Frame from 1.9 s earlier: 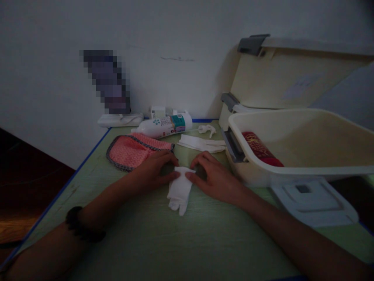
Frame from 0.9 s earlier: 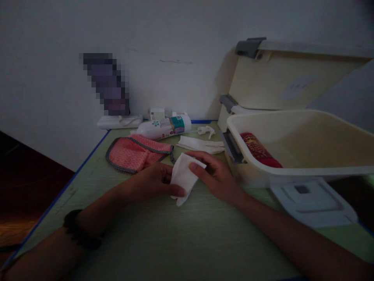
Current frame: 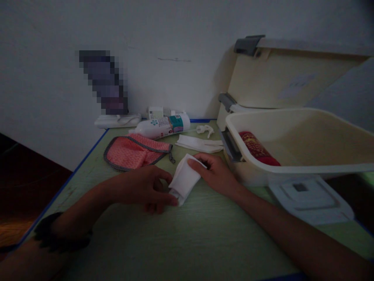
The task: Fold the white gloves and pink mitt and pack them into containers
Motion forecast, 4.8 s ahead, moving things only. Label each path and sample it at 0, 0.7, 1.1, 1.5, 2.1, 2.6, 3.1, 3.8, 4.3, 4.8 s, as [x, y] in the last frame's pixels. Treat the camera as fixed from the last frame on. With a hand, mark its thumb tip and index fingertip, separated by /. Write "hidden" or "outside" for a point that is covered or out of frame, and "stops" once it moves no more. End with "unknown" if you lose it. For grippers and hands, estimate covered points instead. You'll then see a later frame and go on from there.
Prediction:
left hand: [180, 201]/[172, 202] [177, 199]/[185, 196] [183, 190]/[183, 193] [181, 184]/[183, 187] [177, 196]/[176, 187] [176, 191]/[178, 182] [179, 181]/[181, 181] [181, 185]/[181, 171] [180, 189]/[178, 168] [181, 176]/[179, 161]
right hand: [190, 162]/[187, 168] [190, 167]/[190, 165] [190, 168]/[189, 166] [197, 184]/[189, 178] [191, 189]/[187, 186] [185, 187]/[184, 185] [192, 175]/[190, 171] [185, 199]/[184, 169] [185, 182]/[186, 163] [189, 172]/[188, 170]

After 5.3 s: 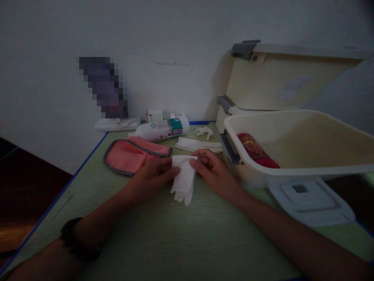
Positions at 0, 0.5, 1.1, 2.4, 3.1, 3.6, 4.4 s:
white glove: [183, 177] [181, 169] [183, 167] [184, 161] [184, 168] [183, 168] [180, 172]
left hand: [183, 169]/[185, 171] [177, 163]/[176, 160] [188, 193]/[181, 157] [183, 181]/[178, 178] [181, 184]/[183, 183] [178, 186]/[181, 179] [178, 187]/[182, 190]
right hand: [191, 162]/[192, 159] [190, 166]/[191, 157] [189, 165]/[191, 158] [191, 165]/[193, 156] [190, 172]/[188, 166] [187, 187]/[183, 183] [187, 188]/[186, 190]

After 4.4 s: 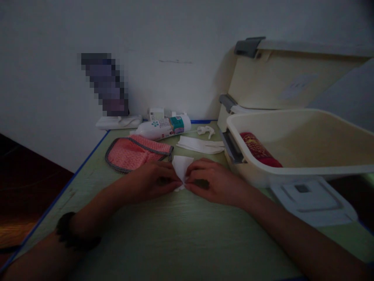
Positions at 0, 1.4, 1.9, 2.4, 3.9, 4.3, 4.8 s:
white glove: [182, 170] [184, 178] [186, 170] [186, 169] [183, 160] [182, 161] [180, 162]
left hand: [180, 186]/[183, 189] [181, 183]/[178, 152] [190, 185]/[186, 160] [188, 180]/[188, 155] [182, 167]/[177, 146] [182, 166]/[176, 149] [180, 164]/[175, 150]
right hand: [189, 187]/[188, 188] [189, 170]/[191, 165] [194, 162]/[200, 157] [196, 159]/[191, 157] [195, 166]/[186, 151] [194, 164]/[183, 152] [188, 176]/[181, 173]

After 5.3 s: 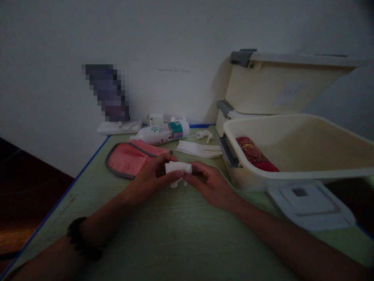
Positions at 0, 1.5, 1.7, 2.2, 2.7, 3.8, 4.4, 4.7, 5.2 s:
white glove: [178, 170] [177, 163] [176, 163] [178, 171] [177, 171] [177, 171] [179, 171] [181, 168] [187, 171]
left hand: [182, 174]/[178, 164] [180, 170]/[180, 160] [179, 169]/[179, 159] [186, 180]/[189, 173] [184, 175]/[185, 178] [185, 176]/[181, 171] [183, 175]/[184, 172] [183, 174]/[182, 167] [180, 177]/[181, 169]
right hand: [185, 176]/[180, 174] [186, 170]/[190, 167] [187, 169]/[189, 164] [186, 173]/[190, 171] [185, 173]/[191, 169] [187, 168]/[188, 171] [187, 169]/[186, 170] [187, 170]/[187, 166] [187, 175]/[188, 166]

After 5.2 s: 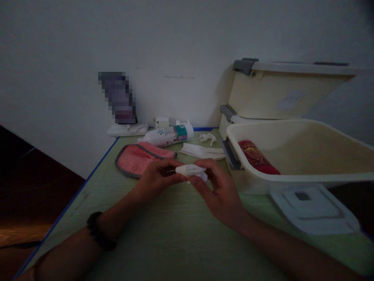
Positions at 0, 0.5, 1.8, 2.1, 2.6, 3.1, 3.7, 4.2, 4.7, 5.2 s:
white glove: [191, 172] hidden [272, 151] [267, 154] [266, 152] [273, 154] stops
white glove: [203, 151] [203, 151] [203, 151] [203, 151] [203, 151] [203, 151] [203, 151] [203, 151] [200, 160] [202, 159]
left hand: [185, 177]/[185, 170] [199, 155]/[201, 162] [243, 138]/[252, 133] [242, 139]/[252, 138] [241, 138]/[253, 140] [242, 136]/[250, 134] [188, 163]/[195, 159] [182, 163]/[186, 162] [182, 165]/[184, 156] [185, 155]/[184, 155]
right hand: [191, 175]/[192, 167] [294, 126]/[284, 114] [262, 154]/[258, 154] [254, 155]/[267, 160] [259, 155]/[259, 155] [272, 147]/[278, 145] [221, 168]/[216, 172] [190, 166]/[188, 153] [189, 166]/[187, 161] [183, 170]/[185, 164]

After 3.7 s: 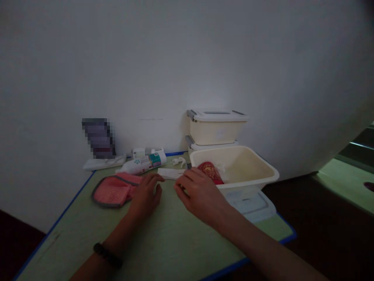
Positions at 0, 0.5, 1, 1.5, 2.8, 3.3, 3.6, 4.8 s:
white glove: [170, 173] [170, 173] [167, 182] [165, 181] [148, 194] [148, 191] [149, 192] [150, 204]
left hand: [160, 186]/[165, 182] [157, 187]/[160, 186] [157, 189]/[159, 181] [157, 180]/[157, 180] [142, 175]/[140, 174] [142, 177]/[144, 176] [148, 180]/[145, 177] [152, 178]/[150, 179]
right hand: [174, 185]/[175, 189] [163, 189]/[161, 177] [163, 189]/[162, 185] [156, 193]/[158, 187] [157, 190]/[161, 185] [161, 188]/[160, 194] [160, 187]/[159, 185] [161, 188]/[163, 196]

